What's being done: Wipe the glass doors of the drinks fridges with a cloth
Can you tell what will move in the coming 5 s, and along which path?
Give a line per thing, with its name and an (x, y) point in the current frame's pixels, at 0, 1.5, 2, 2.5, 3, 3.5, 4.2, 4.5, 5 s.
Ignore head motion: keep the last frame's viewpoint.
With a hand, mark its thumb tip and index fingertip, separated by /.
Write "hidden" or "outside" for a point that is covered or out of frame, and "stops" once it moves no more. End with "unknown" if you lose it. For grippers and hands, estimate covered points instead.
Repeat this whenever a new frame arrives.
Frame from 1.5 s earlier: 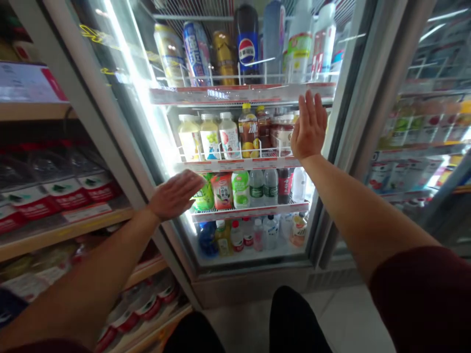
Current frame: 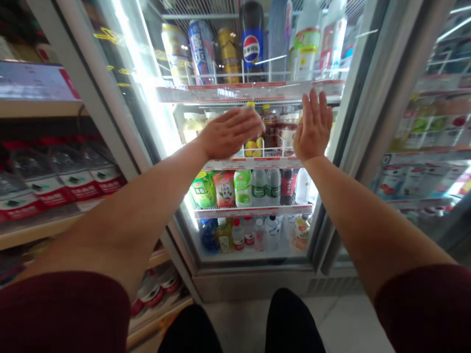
small beige cloth: (250, 121) (207, 211) (212, 175) (231, 139) (235, 125) (240, 80) (220, 139) (239, 159) (238, 133)
left hand: (243, 143)/(259, 130) (198, 214)/(211, 205) (211, 182)/(218, 168) (225, 151)/(237, 137) (233, 144)/(247, 130) (243, 107)/(252, 84) (223, 153)/(227, 130) (238, 150)/(237, 123) (200, 165)/(195, 141)
right hand: (303, 121)/(303, 96) (302, 122)/(305, 96) (302, 122)/(305, 97) (302, 122)/(304, 96) (302, 121)/(303, 96) (302, 122)/(303, 97) (302, 124)/(304, 97) (272, 128)/(273, 97) (240, 137)/(228, 115)

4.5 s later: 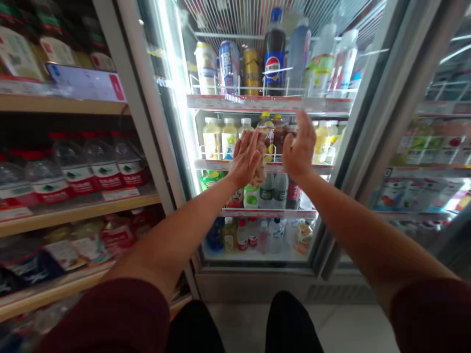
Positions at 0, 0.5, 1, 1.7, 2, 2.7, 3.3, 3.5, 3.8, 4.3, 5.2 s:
small beige cloth: (257, 162) (257, 138) (305, 135) (265, 131) (289, 100) (274, 56) (226, 113) (265, 85) (254, 145) (296, 162) (290, 184)
left hand: (257, 153)/(258, 130) (220, 164)/(218, 143) (220, 167)/(218, 149) stops
right hand: (289, 136)/(291, 110) (259, 142)/(250, 122) (300, 149)/(295, 132) (274, 140)/(261, 124) (279, 118)/(280, 91) (258, 76)/(259, 44) (233, 124)/(217, 104) (257, 113)/(250, 83) (260, 155)/(242, 144) (290, 176)/(285, 160) (285, 197)/(279, 184)

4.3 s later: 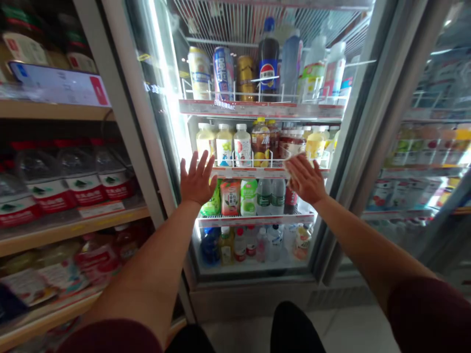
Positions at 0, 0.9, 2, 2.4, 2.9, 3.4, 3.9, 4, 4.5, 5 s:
small beige cloth: (296, 167) (290, 189) (275, 200) (278, 183) (345, 156) (318, 158) (252, 206) (262, 192) (222, 213) (235, 203)
left hand: (216, 175)/(214, 156) (216, 176)/(213, 156) (217, 175)/(214, 156) (217, 176)/(213, 156) (216, 176)/(213, 156) (216, 178)/(213, 158) (206, 197)/(202, 179) (200, 214)/(199, 198) (197, 222)/(196, 209) (198, 221)/(196, 207)
right hand: (290, 181)/(285, 166) (285, 203)/(280, 190) (281, 206)/(270, 198) (278, 194)/(272, 181) (340, 169)/(345, 150) (310, 182)/(319, 162) (262, 209)/(245, 204) (262, 201)/(249, 192) (229, 225)/(212, 217) (239, 217)/(225, 208)

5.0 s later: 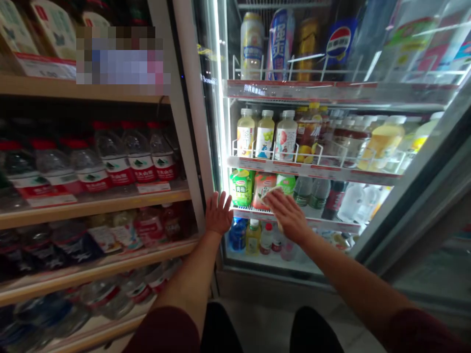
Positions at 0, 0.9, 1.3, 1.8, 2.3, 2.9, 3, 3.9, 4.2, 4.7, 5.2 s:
small beige cloth: (274, 199) (288, 188) (288, 187) (292, 197) (276, 216) (324, 200) (324, 204) (279, 214) (292, 188) (291, 207) (348, 197)
left hand: (231, 209)/(231, 195) (243, 192)/(241, 175) stops
right hand: (276, 214)/(264, 202) (286, 207)/(280, 191) (286, 206)/(279, 189) (292, 212)/(285, 199) (284, 224)/(270, 215) (319, 216)/(317, 203) (318, 218)/(319, 205) (285, 220)/(270, 213) (292, 203)/(283, 189) (299, 216)/(283, 209) (337, 210)/(341, 196)

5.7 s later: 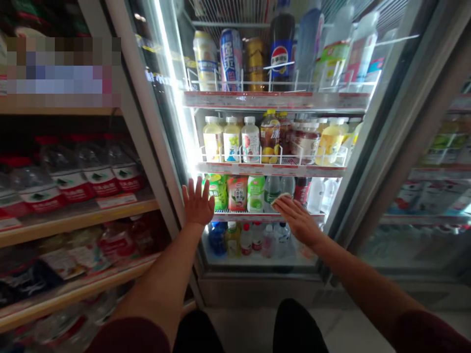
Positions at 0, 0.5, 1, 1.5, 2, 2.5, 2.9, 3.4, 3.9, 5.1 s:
small beige cloth: (283, 203) (305, 188) (268, 203) (286, 200) (313, 171) (278, 186) (256, 152) (289, 180) (291, 207) (293, 213)
left hand: (213, 196)/(208, 181) (210, 192)/(203, 176) (213, 186)/(205, 169) (212, 193)/(209, 174) (212, 194)/(208, 175) (214, 187)/(210, 169) stops
right hand: (290, 213)/(276, 204) (300, 198)/(300, 184) (276, 217)/(259, 207) (294, 209)/(278, 201) (306, 188)/(300, 172) (284, 194)/(268, 187) (260, 168)/(243, 154) (292, 193)/(281, 180) (300, 213)/(283, 207) (300, 220)/(285, 213)

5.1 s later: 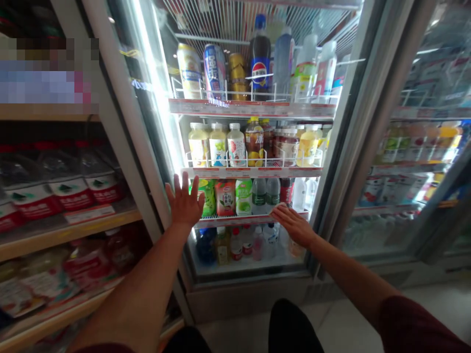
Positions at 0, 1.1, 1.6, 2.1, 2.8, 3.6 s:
small beige cloth: (280, 212) (254, 162) (257, 192) (280, 178) (272, 183) (286, 173)
right hand: (287, 218)/(273, 212) (259, 175)/(244, 163) (266, 198)/(249, 196) (284, 189)/(272, 178) (280, 192)/(264, 185) (288, 185)/(279, 173)

